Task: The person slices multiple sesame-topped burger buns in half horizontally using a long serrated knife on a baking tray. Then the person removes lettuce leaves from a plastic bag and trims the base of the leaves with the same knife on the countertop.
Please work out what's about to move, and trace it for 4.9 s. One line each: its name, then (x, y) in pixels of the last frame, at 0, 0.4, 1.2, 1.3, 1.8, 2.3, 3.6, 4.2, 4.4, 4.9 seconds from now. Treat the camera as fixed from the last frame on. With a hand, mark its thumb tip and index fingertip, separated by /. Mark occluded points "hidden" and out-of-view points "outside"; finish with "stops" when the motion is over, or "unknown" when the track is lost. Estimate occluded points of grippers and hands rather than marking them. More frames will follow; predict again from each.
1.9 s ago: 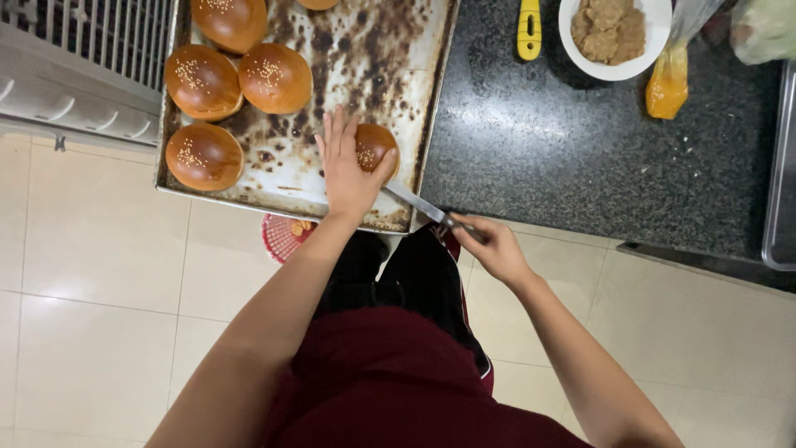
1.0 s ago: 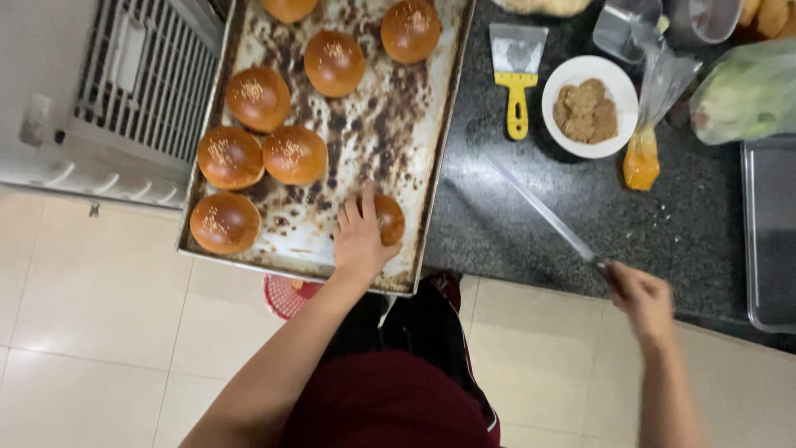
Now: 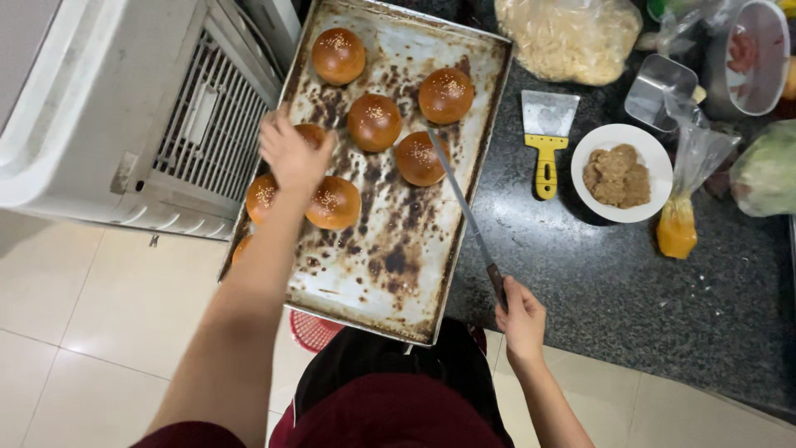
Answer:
long serrated knife: (473, 227) (445, 216) (449, 280) (448, 283) (438, 279) (457, 306) (411, 284) (407, 291) (439, 318) (534, 281)
sesame burger bun: (305, 146) (306, 150) (402, 265) (400, 264) (400, 262) (401, 260) (397, 261) stops
left hand: (334, 137)/(284, 108) (332, 169)/(292, 114) (422, 287)/(403, 238) (423, 279)/(404, 239) (418, 271)/(403, 240) (417, 269)/(403, 241) (415, 266)/(399, 238) (415, 264)/(399, 237) (418, 266)/(400, 238) (415, 294)/(393, 228)
right hand: (510, 281)/(496, 294) (486, 276)/(472, 290) (479, 341)/(483, 327) (480, 344)/(485, 328) (469, 334)/(472, 318) (489, 359)/(490, 344) (453, 328)/(452, 314) (445, 330)/(443, 314) (483, 357)/(479, 343) (585, 339)/(574, 336)

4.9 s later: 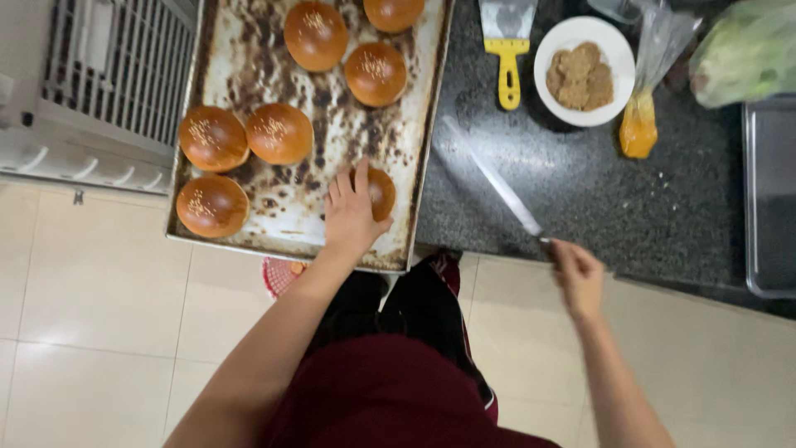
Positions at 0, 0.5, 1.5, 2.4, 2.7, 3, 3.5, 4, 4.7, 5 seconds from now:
long serrated knife: (510, 199) (440, 125) (454, 146) (417, 200) (417, 210) (385, 183) (384, 189) (404, 213) (385, 211) (401, 223)
sesame burger bun: (368, 194) (273, 85) (238, 76) stops
sesame burger bun: (316, 35) (316, 35) (315, 29) (360, 181) (355, 180) stops
left hand: (392, 223)/(360, 157) (301, 99)/(222, 46) (341, 59)/outside (383, 199)/(354, 150) (377, 188)/(351, 156) (375, 190)/(353, 160) (372, 188)/(350, 159) stops
right hand: (561, 248)/(551, 247) (482, 192)/(469, 188) (491, 211)/(481, 206) (456, 247)/(455, 236) (457, 259)/(458, 247) (428, 232)/(428, 220) (430, 235)/(429, 223) (443, 247)/(443, 233) (435, 249)/(433, 235) (446, 259)/(445, 244)

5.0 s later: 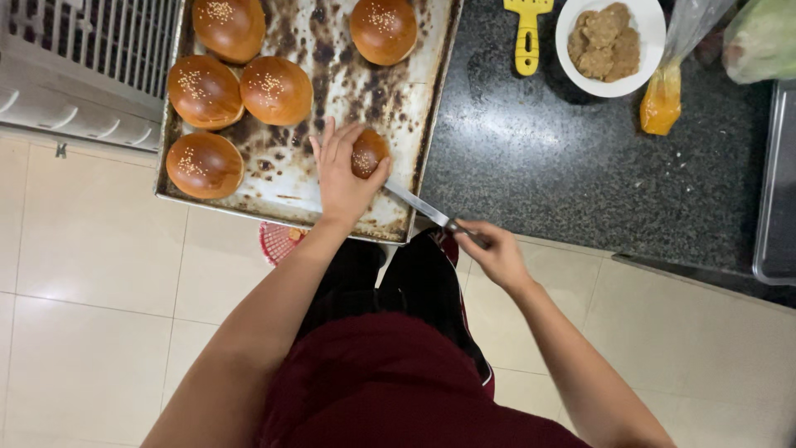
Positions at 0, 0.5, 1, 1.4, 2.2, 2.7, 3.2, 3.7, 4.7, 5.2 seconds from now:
long serrated knife: (413, 200) (412, 208) (460, 229) (537, 170) (561, 67) (580, 27) (561, 40) (487, 75) (473, 148) (435, 122)
sesame burger bun: (363, 152) (362, 153) (367, 154) (365, 157) (324, 134) stops
sesame burger bun: outside outside outside outside outside outside outside (400, 142) (388, 119) (386, 119)
left hand: (385, 161)/(361, 128) (384, 160)/(358, 129) (390, 162)/(362, 127) (390, 184)/(348, 117) (368, 137)/(296, 100) outside outside (424, 163)/(408, 96) (422, 122)/(381, 90) (418, 122)/(381, 93)
right hand: (459, 239)/(457, 224) (457, 244)/(455, 230) (524, 253)/(513, 251) (583, 228)/(567, 226) (580, 103)/(550, 109) (617, 94)/(589, 101) (598, 110)/(575, 113) (541, 143)/(532, 133) (524, 189)/(516, 175) (483, 162)/(478, 147)

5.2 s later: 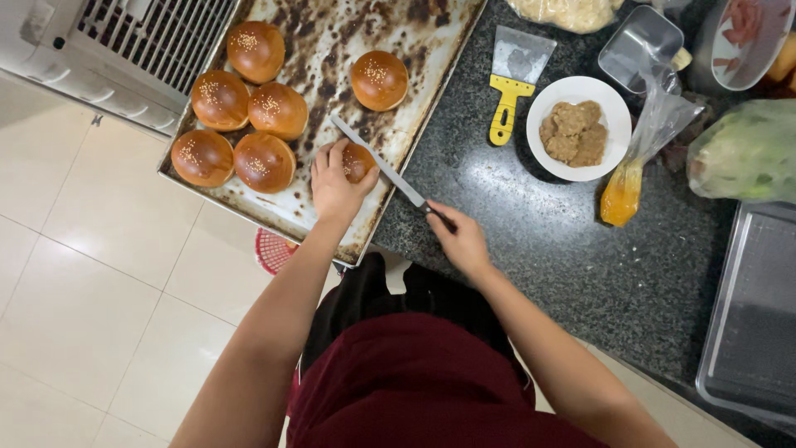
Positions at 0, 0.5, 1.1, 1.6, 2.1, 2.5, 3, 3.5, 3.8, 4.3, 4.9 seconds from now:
long serrated knife: (394, 175) (384, 177) (383, 188) (376, 192) (371, 195) (397, 220) (461, 231) (454, 142) (452, 120) (376, 85) (400, 112)
sesame burger bun: (352, 163) (351, 163) (354, 167) (355, 166) (356, 167) (355, 167) (356, 167) (352, 155) (349, 148) (325, 136) (325, 136)
left hand: (375, 172)/(345, 141) (374, 169)/(345, 140) (368, 165)/(342, 142) (369, 166)/(341, 138) (370, 168)/(341, 139) (370, 167)/(341, 137) (376, 171)/(337, 135) (379, 177)/(322, 128) (378, 170)/(319, 119) outside outside
right hand: (432, 221)/(432, 206) (424, 219)/(424, 204) (419, 224)/(418, 210) (411, 226)/(411, 212) (409, 229)/(408, 215) (433, 256)/(430, 242) (520, 254)/(512, 249) (504, 201)/(490, 200) (493, 180)/(478, 177) (411, 151)/(399, 151) (414, 170)/(406, 170)

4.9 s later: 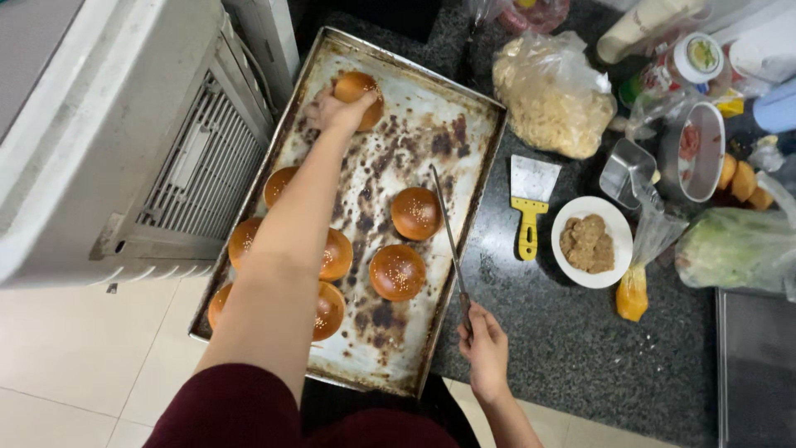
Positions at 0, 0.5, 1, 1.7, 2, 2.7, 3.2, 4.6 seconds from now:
long serrated knife: (453, 251) (476, 266) (513, 369) (502, 418) (491, 405) (490, 413) (483, 411) (450, 423)
sesame burger bun: (357, 100) (373, 181) (365, 347) (375, 349) (378, 351) (376, 350) (374, 349) (369, 343)
left hand: (373, 98)/(330, 93) (380, 182)/(342, 173) (358, 344)/(325, 340) (398, 351)/(359, 330) (398, 354)/(368, 330) (395, 348)/(368, 328) (392, 346)/(365, 327) (389, 344)/(361, 325)
right hand: (475, 309)/(462, 305) (485, 311)/(470, 306) (511, 370)/(502, 357) (499, 395)/(492, 374) (492, 388)/(484, 369) (483, 393)/(475, 372) (476, 388)/(469, 368) (448, 391)/(440, 373)

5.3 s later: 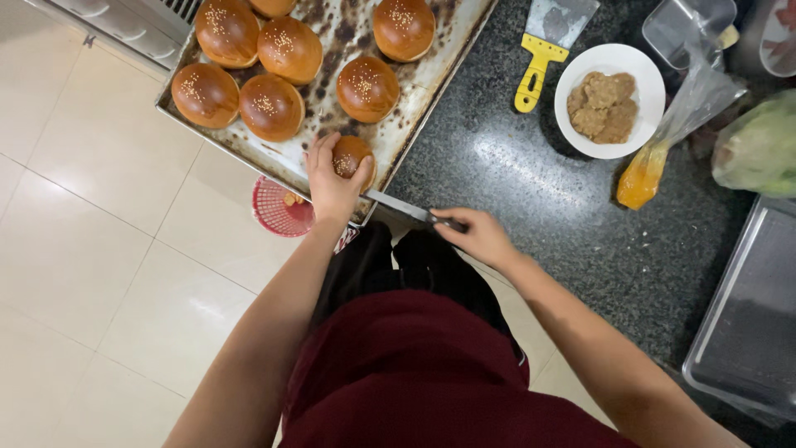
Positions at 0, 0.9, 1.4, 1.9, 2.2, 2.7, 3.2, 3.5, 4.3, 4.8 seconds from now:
long serrated knife: (393, 203) (514, 168) (559, 182) (745, 243) outside stops
sesame burger bun: (348, 159) (355, 152) (366, 131) stops
plastic bag of lettuce: (757, 147) (757, 147) (757, 147) (757, 147) (757, 147) (711, 172) (718, 159) (684, 182) (644, 259) (630, 246)
left hand: (368, 160)/(338, 135) (377, 177)/(341, 114) (451, 181)/(464, 146) (704, 249)/(688, 240) outside outside outside outside outside outside
right hand: (439, 229)/(434, 213) (533, 227)/(524, 230) (547, 245)/(540, 245) (651, 268)/(655, 260) (766, 280)/(761, 271) outside outside outside outside outside

